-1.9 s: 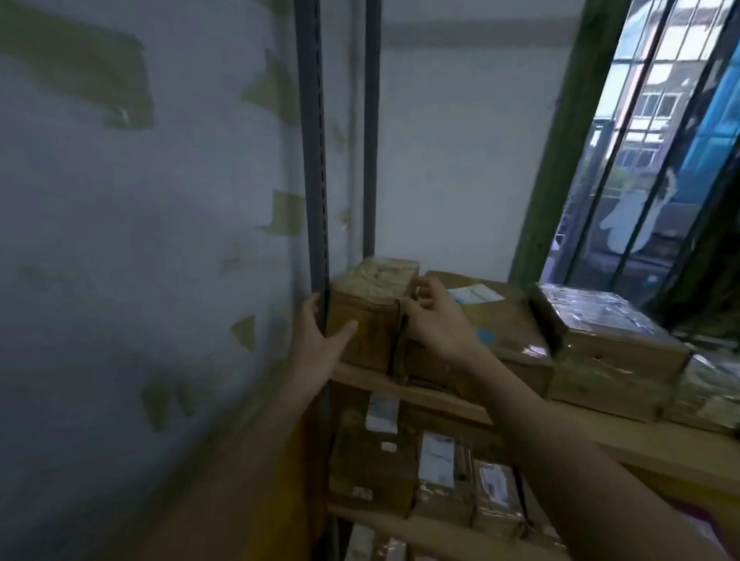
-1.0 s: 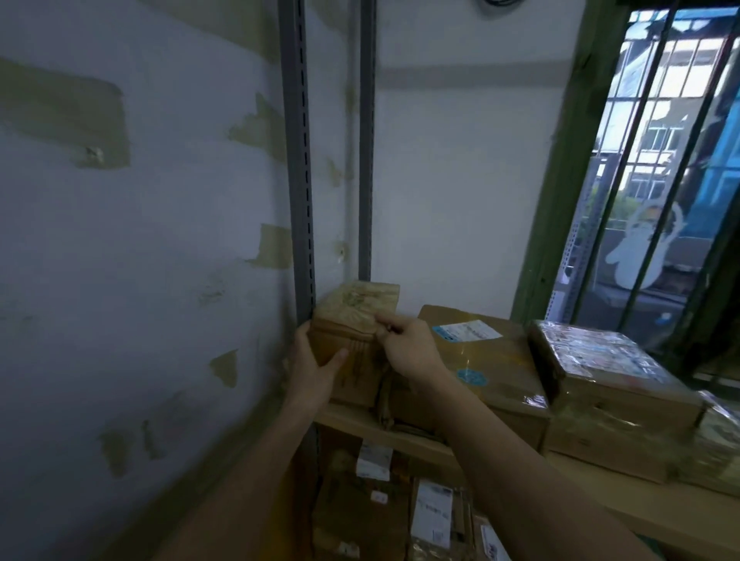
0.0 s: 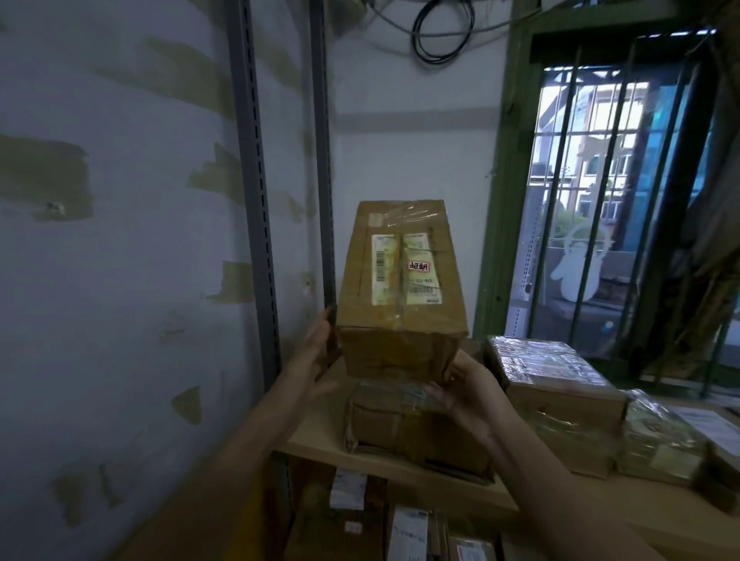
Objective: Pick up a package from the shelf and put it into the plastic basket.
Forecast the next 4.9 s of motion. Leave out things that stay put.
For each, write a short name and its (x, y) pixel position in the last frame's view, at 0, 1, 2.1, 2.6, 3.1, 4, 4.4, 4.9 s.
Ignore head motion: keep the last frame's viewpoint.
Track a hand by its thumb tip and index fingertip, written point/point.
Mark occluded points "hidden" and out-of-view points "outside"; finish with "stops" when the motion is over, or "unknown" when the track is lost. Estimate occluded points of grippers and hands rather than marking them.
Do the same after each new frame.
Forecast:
long taped box with yellowish labels: (400, 283) (384, 302) hidden hidden hidden hidden hidden hidden
left hand: (329, 313)/(335, 303) (339, 350)/(345, 328) unknown
right hand: (442, 357)/(427, 344) (437, 337)/(429, 317) outside unknown

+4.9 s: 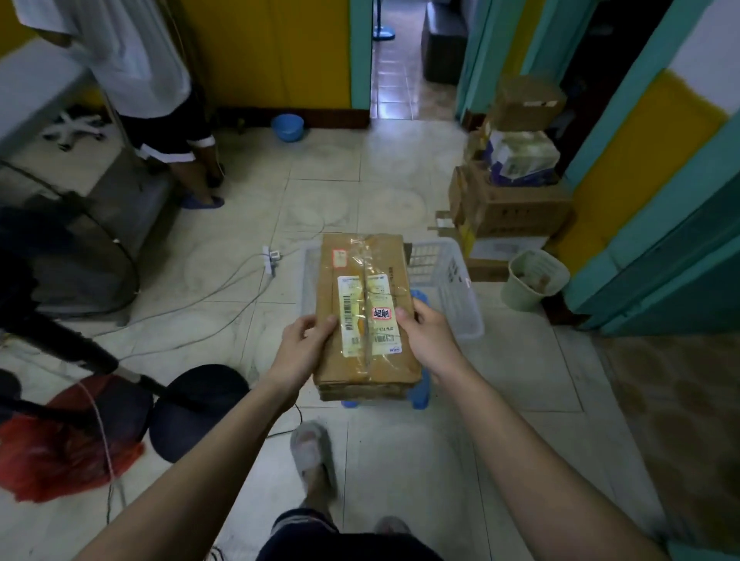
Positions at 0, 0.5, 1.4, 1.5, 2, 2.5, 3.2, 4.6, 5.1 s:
long taped box with yellowish labels: (365, 315) (340, 271) (329, 272) (339, 274) (339, 274) hidden hidden hidden hidden
left hand: (336, 309)/(330, 315) (326, 288)/(324, 284) (354, 302)/(349, 304) (372, 300)/(366, 308) (553, 455)/(560, 432) unknown
right hand: (399, 308)/(385, 302) (362, 280)/(356, 278) (362, 293)/(369, 295) (384, 291)/(386, 294) (575, 467)/(589, 485) unknown

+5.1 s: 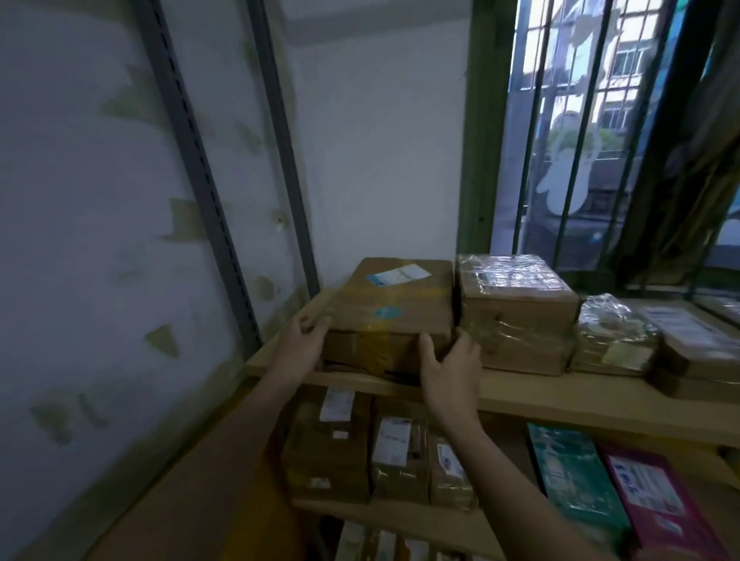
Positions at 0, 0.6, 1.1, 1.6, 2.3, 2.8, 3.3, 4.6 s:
large flat box with yellow tape and blue sticker: (387, 312) (374, 279) (345, 243) (332, 249) (345, 279) (346, 294) (353, 299) (417, 311)
box with white label and red stripe: (516, 310) (516, 310) (516, 310) (516, 310) (516, 310) (516, 310) (516, 310) (519, 289)
left hand: (326, 312)/(312, 315) (322, 286)/(313, 297) (285, 313)/(279, 276) (283, 288)/(274, 262) (311, 289)/(297, 282) (334, 296)/(331, 287) (360, 305)/(359, 295) (494, 253)/(489, 268)
right hand: (427, 332)/(454, 327) (405, 315)/(427, 306) (379, 290)/(411, 258) (378, 295)/(407, 259) (394, 299)/(407, 277) (365, 307)/(375, 293) (384, 336)/(389, 304) (583, 256)/(585, 244)

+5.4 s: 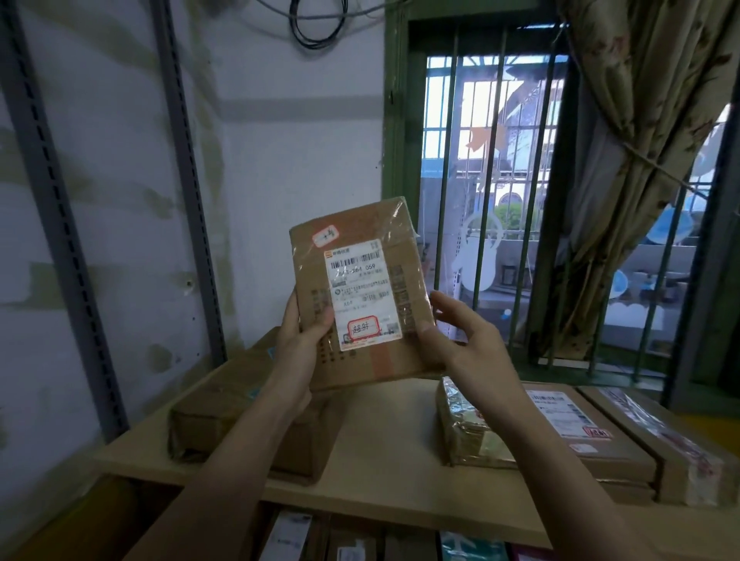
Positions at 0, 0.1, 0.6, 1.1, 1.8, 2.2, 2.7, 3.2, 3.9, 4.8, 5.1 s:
box with white label and red stripe: (363, 294) (361, 289) (371, 291) (323, 299) (254, 402) hidden hidden hidden hidden hidden hidden
left hand: (333, 307)/(322, 281) (334, 305)/(322, 278) (322, 309)/(320, 289) (251, 320)/(263, 302) (134, 481)/(189, 437) unknown
right hand: (418, 319)/(429, 283) (405, 317)/(425, 275) (415, 319)/(426, 294) (383, 328)/(379, 317) (338, 396)/(312, 377) unknown

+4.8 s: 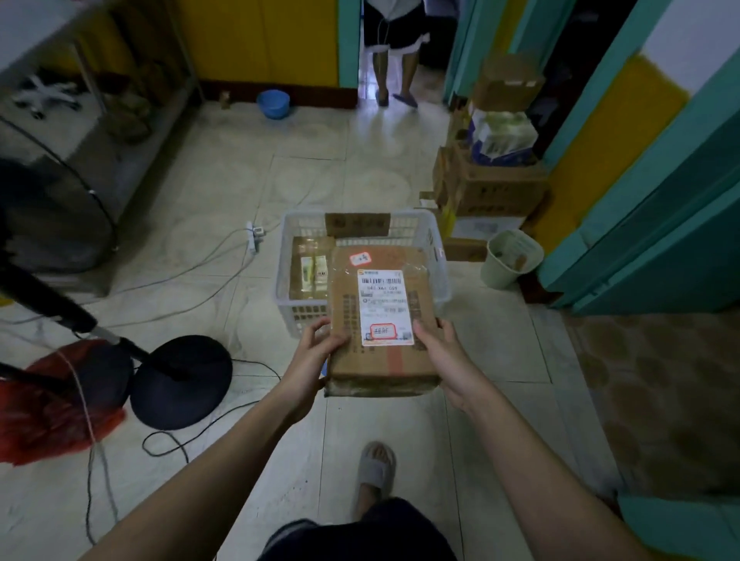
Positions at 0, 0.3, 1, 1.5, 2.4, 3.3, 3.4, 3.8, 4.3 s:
box with white label and red stripe: (382, 317) (386, 218) (360, 236) (359, 238) (380, 244) hidden hidden hidden hidden
left hand: (346, 332)/(340, 319) (367, 258)/(355, 241) (352, 282)/(337, 269) (349, 279)/(338, 260) (520, 426)/(522, 412) unknown
right hand: (415, 317)/(423, 315) (409, 236)/(411, 241) (383, 267)/(379, 267) (376, 265)/(383, 269) (530, 418)/(537, 434) unknown

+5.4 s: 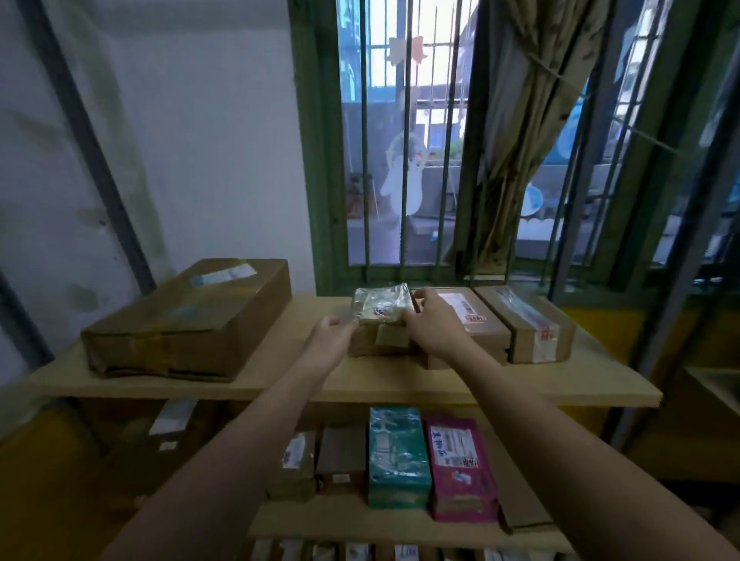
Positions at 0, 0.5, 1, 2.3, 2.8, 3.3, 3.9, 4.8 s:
small plastic-wrapped package with pale label: (382, 317) (374, 298) (350, 297) (288, 318) (268, 353) outside hidden hidden
left hand: (354, 318)/(343, 320) (355, 302)/(348, 306) (331, 317)/(311, 292) (244, 323)/(231, 275) (235, 356)/(198, 320) outside unknown
right hand: (405, 307)/(411, 297) (400, 292)/(398, 288) (374, 294)/(385, 269) (321, 287)/(327, 280) (300, 316)/(300, 314) outside unknown

